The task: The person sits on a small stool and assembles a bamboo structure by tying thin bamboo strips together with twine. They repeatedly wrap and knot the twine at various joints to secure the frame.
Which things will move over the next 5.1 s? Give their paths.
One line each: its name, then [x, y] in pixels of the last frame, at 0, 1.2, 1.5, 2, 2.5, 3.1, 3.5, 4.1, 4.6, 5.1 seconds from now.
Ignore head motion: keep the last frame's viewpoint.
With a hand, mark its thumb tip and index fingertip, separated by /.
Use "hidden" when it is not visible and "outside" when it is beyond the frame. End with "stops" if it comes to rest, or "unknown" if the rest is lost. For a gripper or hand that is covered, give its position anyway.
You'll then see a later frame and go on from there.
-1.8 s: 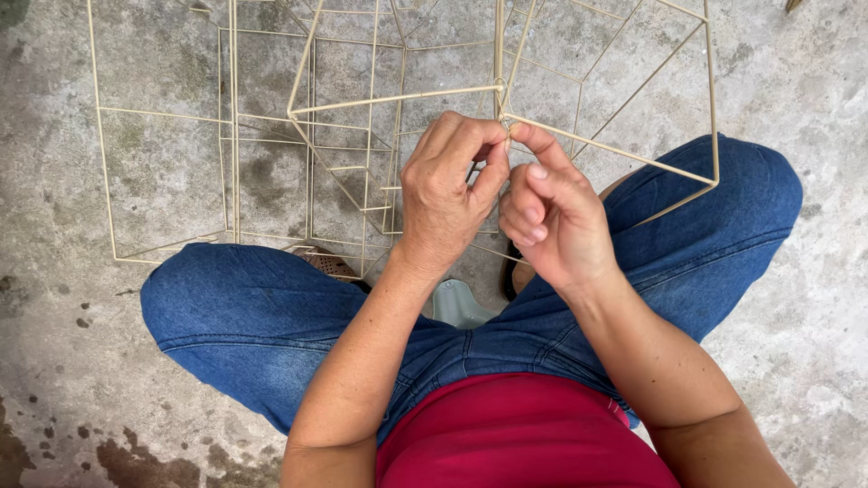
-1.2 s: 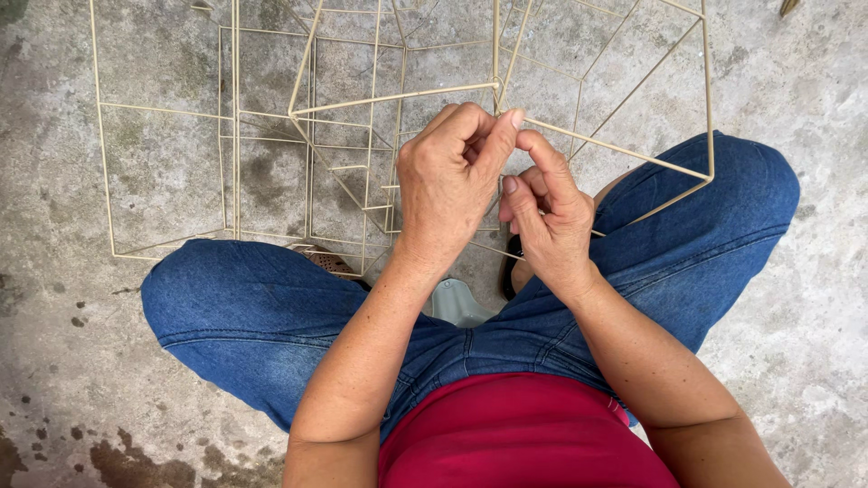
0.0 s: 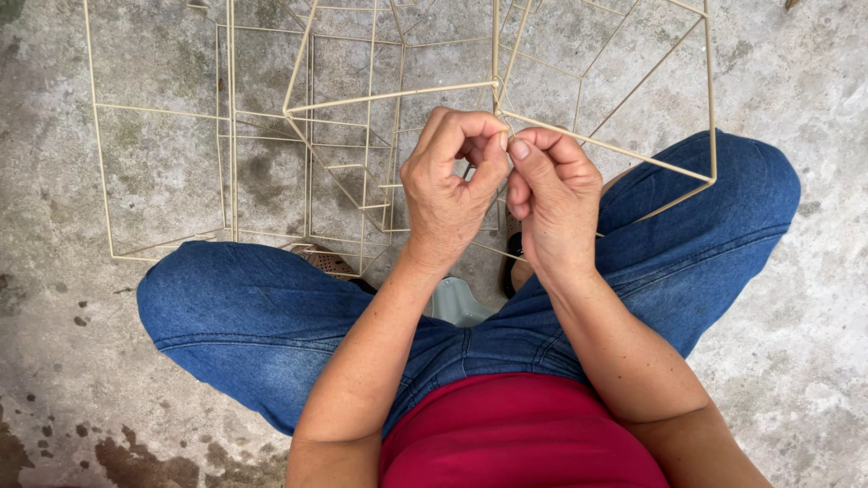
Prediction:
short piece of twine: [507, 131] [522, 127] [529, 123] [517, 119] [515, 123] [515, 120] [522, 120] [525, 114] [518, 113] [513, 112]
left hand: [502, 138]/[495, 134] [517, 136]/[515, 120] [532, 138]/[521, 124] [515, 135]/[507, 133] [512, 135]/[500, 135] [510, 133]/[500, 130] [512, 131]/[500, 111] [520, 134]/[513, 121] [516, 131]/[508, 122] [511, 125]/[503, 121]
right hand: [520, 144]/[517, 144] [541, 147]/[530, 137] [543, 144]/[534, 140] [524, 136]/[519, 132] [528, 131]/[527, 122] [528, 123]/[524, 126] [539, 121]/[535, 120] [535, 121]/[528, 115] [521, 127]/[522, 117] [519, 124]/[510, 114]

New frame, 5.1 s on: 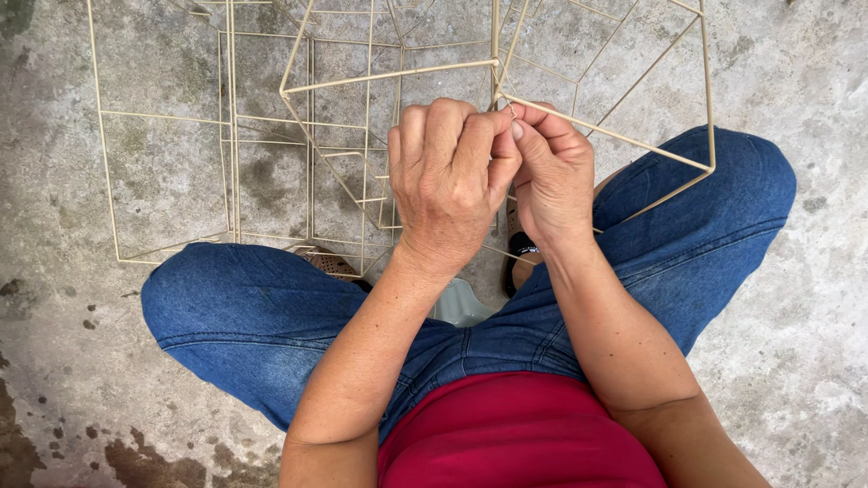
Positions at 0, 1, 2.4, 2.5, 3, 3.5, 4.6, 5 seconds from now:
bamboo strip frame: [404, 111] [399, 112] [384, 113] [381, 112] [404, 112] stops
short piece of twine: [511, 111] [503, 110] [485, 112] [481, 115] [509, 107] [515, 102] [530, 97] [534, 91]
left hand: [509, 124]/[501, 120] [517, 113]/[480, 116] [483, 126]/[468, 123] [473, 127]/[461, 123] [499, 116]/[493, 112] [503, 111]/[499, 107] [524, 119]/[523, 100] [536, 98]/[520, 104]
right hand: [518, 123]/[509, 113] [507, 118]/[503, 123] [487, 125]/[492, 123] [492, 145]/[501, 143] [516, 132]/[533, 111] [526, 115]/[534, 98] [547, 115]/[544, 100] [556, 126]/[539, 113]

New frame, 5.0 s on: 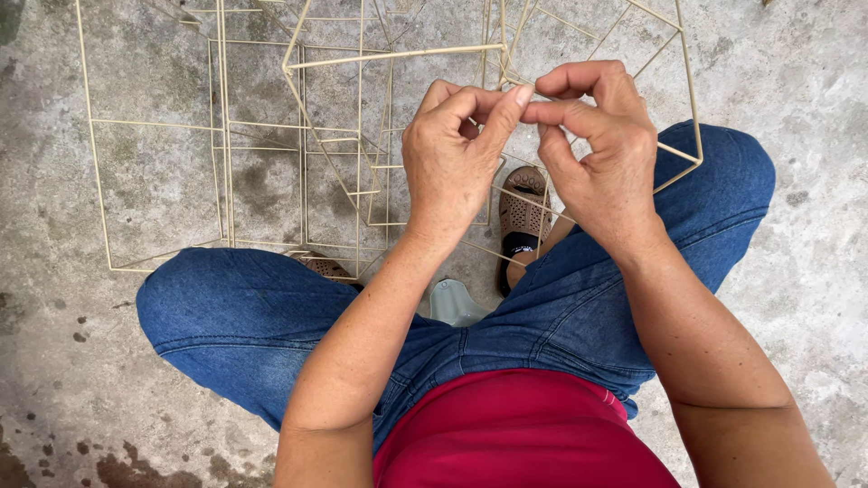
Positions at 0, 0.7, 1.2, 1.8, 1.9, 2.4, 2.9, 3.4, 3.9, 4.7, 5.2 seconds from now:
short piece of twine: [522, 92] [513, 95] [511, 98] [518, 88] [518, 88] [516, 92] [510, 100] [506, 103] [507, 93] [517, 88] [513, 88]
left hand: [525, 99]/[509, 105] [508, 109]/[509, 106] [509, 111]/[506, 106] [519, 107]/[513, 89] [520, 120]/[512, 97] [524, 108]/[507, 103] [511, 109]/[500, 103] [505, 114]/[493, 117] [512, 116]/[506, 94] [516, 98]/[503, 94] [506, 111]/[506, 88]
right hand: [545, 126]/[529, 113] [519, 116]/[531, 104] [530, 110]/[531, 105] [521, 103]/[531, 94] [529, 113]/[528, 95] [550, 145]/[547, 130] [520, 116]/[519, 112] [511, 112]/[509, 110] [527, 107]/[520, 113] [521, 102]/[507, 96] [528, 106]/[525, 112]

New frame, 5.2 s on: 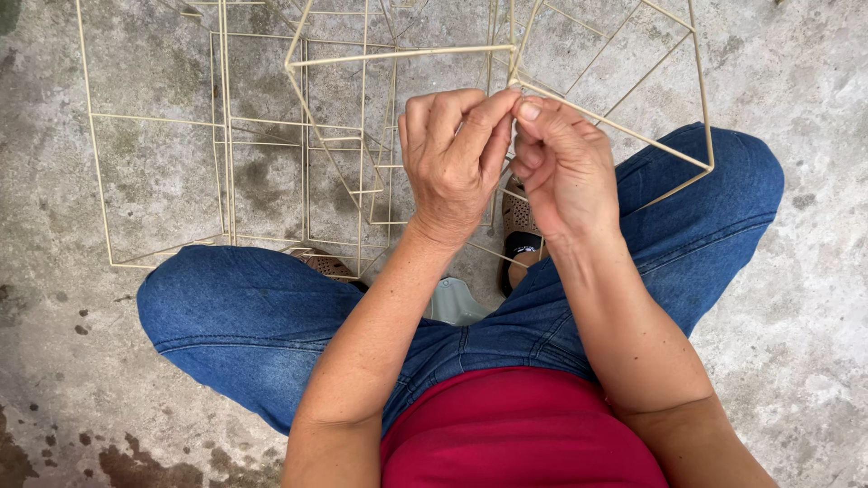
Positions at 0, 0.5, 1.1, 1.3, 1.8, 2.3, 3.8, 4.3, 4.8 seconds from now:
short piece of twine: [518, 89] [523, 94] [514, 100] [512, 101] [515, 93] [518, 70] hidden hidden hidden
left hand: [510, 112]/[511, 89] [530, 102]/[510, 101] [507, 114]/[495, 117] [512, 116]/[504, 107] [513, 119]/[507, 110] [516, 88]/[489, 71] [495, 17]/outside outside [58, 180]/[56, 174]
right hand: [533, 107]/[529, 113] [538, 126]/[525, 117] [535, 106]/[533, 112] [529, 116]/[524, 120] [556, 64]/[556, 47] [527, 65]/[528, 69] outside [515, 19]/outside [561, 62]/[551, 43]

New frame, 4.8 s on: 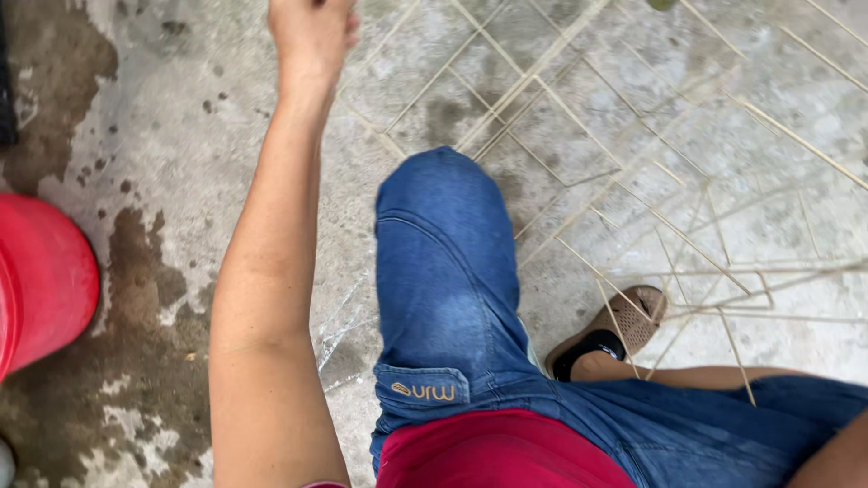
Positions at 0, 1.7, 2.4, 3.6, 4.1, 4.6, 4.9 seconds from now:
bamboo strip frame: [624, 169] [622, 162] [584, 174] [679, 128] [694, 156] [662, 171] [648, 168]
left hand: outside outside [555, 26]/[561, 33] [602, 38]/[604, 47] [551, 37]/[576, 56] [477, 149]/[471, 144] [444, 248]/[427, 220]
right hand: [757, 245]/[763, 224] outside [784, 190]/[845, 202] [776, 240]/[805, 218] [789, 320]/[796, 300] outside [835, 226]/[856, 232]

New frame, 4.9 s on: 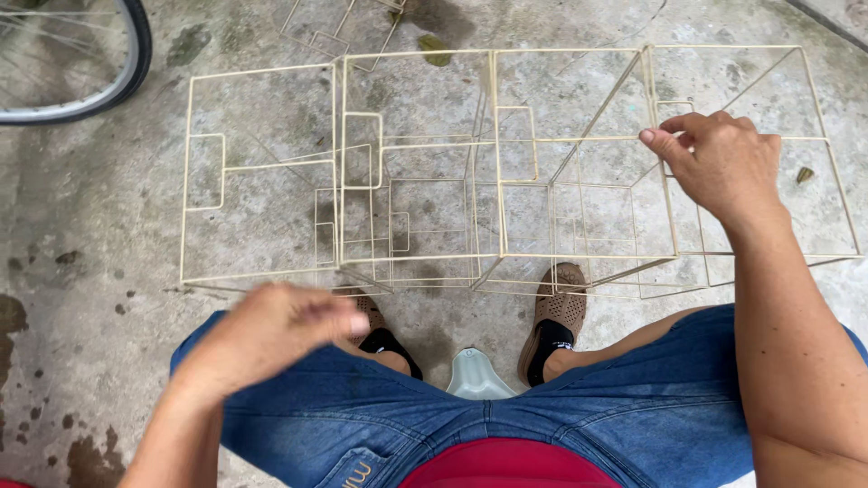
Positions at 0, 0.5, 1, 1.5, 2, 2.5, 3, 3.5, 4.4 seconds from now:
bamboo strip frame: [502, 169] [516, 166] [537, 146] [523, 181] [503, 199] [492, 198] [478, 196] stops
left hand: [355, 317]/[342, 301] [376, 133]/[372, 146] [425, 215]/[429, 213] [422, 280]/[422, 279] [426, 287]/[425, 279] [424, 283]/[426, 270] [427, 280]/[421, 278] [416, 247]/[402, 231] [424, 242]/[410, 238]
right hand: [644, 142]/[666, 138] [659, 146]/[666, 143] [669, 204]/[678, 196] [688, 265]/[704, 260] [680, 309]/[712, 271] [478, 239]/[463, 221] [426, 243]/[413, 216] [429, 249]/[423, 223] [430, 227]/[428, 220]

